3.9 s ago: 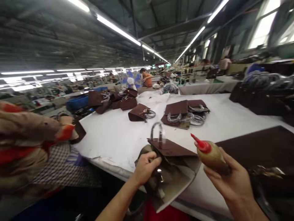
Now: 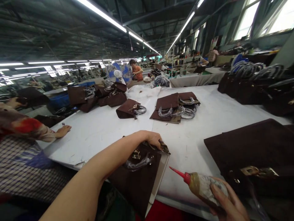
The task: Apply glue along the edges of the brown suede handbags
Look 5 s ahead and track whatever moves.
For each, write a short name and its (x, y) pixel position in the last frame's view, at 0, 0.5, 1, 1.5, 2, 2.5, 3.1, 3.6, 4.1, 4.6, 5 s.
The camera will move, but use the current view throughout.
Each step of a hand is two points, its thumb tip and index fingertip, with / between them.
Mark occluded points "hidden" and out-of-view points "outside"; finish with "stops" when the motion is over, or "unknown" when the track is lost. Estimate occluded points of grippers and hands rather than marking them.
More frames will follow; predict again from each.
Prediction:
brown suede handbag: (140, 175) (137, 181) (140, 181) (140, 182) (140, 182) (140, 182) (139, 182) stops
glue bottle with red nozzle: (202, 186) (194, 175) (188, 167) (188, 168) (188, 169) (188, 175) (187, 174) (186, 177) (185, 196) (187, 184) (185, 199)
right hand: (211, 182)/(210, 177) (198, 171)/(201, 170) (189, 165)/(193, 164) (189, 168)/(191, 165) (190, 168)/(191, 165) (188, 173)/(189, 173) (188, 173)/(189, 173) (189, 178)/(190, 177) (189, 192)/(188, 191) (190, 188)/(189, 184) (189, 199)/(187, 194)

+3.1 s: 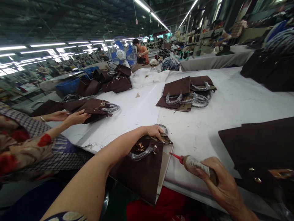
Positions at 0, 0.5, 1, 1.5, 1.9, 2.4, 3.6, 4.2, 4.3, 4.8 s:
brown suede handbag: (144, 168) (143, 167) (143, 168) (143, 167) (142, 167) (143, 167) (142, 167) (139, 163) (140, 160) (150, 146)
glue bottle with red nozzle: (198, 168) (196, 170) (194, 189) (197, 178) (194, 191) (198, 182) (192, 202) (203, 191) (205, 189) (207, 176)
left hand: (164, 143)/(164, 141) (163, 142)/(163, 140) (164, 143)/(163, 140) (164, 143)/(164, 141) (164, 143)/(164, 141) (163, 142)/(164, 140) (163, 142)/(164, 140) (159, 135)/(159, 132) (160, 133)/(159, 131) (162, 127)/(167, 124)
right hand: (200, 167)/(200, 167) (200, 172)/(201, 171) (198, 185)/(198, 185) (199, 181)/(199, 178) (198, 192)/(196, 188) (201, 186)/(200, 182) (198, 203)/(195, 198) (209, 193)/(210, 191) (211, 190)/(212, 189) (211, 176)/(212, 174)

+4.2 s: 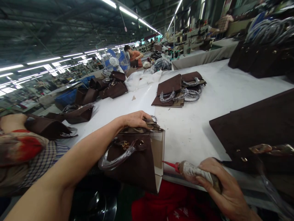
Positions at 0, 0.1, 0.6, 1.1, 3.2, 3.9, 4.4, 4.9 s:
brown suede handbag: (136, 157) (137, 154) (146, 141) (142, 145) (142, 143) (142, 150) stops
glue bottle with red nozzle: (195, 173) (196, 171) (198, 160) (191, 151) hidden (190, 160) (190, 157) (189, 161)
left hand: (153, 129)/(153, 128) (152, 127)/(152, 127) (155, 122)/(160, 120) (155, 132)/(158, 129) (154, 137)/(158, 130) (154, 137)/(157, 132) stops
right hand: (200, 174)/(199, 172) (201, 171)/(202, 170) (201, 159)/(202, 158) (191, 146)/(194, 148) unknown

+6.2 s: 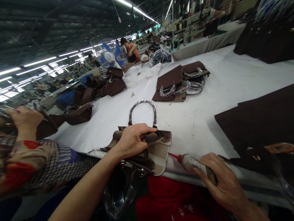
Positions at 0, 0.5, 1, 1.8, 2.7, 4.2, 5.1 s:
brown suede handbag: (142, 152) (141, 153) (141, 156) (143, 169) stops
glue bottle with red nozzle: (196, 166) (194, 175) (195, 172) (199, 172) (197, 175) (199, 204) outside
left hand: (155, 138)/(157, 132) (154, 139)/(157, 132) (152, 143)/(155, 136) (146, 163)/(151, 157) (143, 173)/(150, 166) (145, 171)/(151, 164) (146, 172)/(152, 165)
right hand: (197, 168)/(197, 167) (195, 168)/(197, 171) (197, 169)/(198, 172) (201, 168)/(202, 170) (199, 171)/(200, 176) (203, 212)/(201, 206) outside/(199, 208)

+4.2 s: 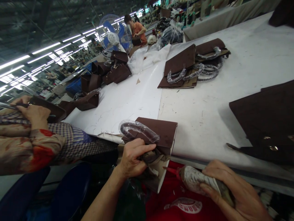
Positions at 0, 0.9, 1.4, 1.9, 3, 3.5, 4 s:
brown suede handbag: (150, 150) (150, 151) (151, 151) (151, 150) (153, 151) (147, 145) (132, 118)
glue bottle with red nozzle: (202, 184) (200, 200) (203, 202) (208, 193) (205, 155) (214, 156) hidden
left hand: (150, 153)/(156, 146) (151, 153)/(157, 147) (151, 154)/(157, 147) (152, 153)/(156, 146) (153, 152)/(158, 146) (144, 142)/(149, 135) (137, 120)/(127, 123)
right hand: (206, 190)/(204, 185) (208, 204)/(202, 187) (211, 208)/(205, 190) (213, 203)/(207, 187) (207, 156)/(208, 156) (221, 156)/(223, 152) unknown

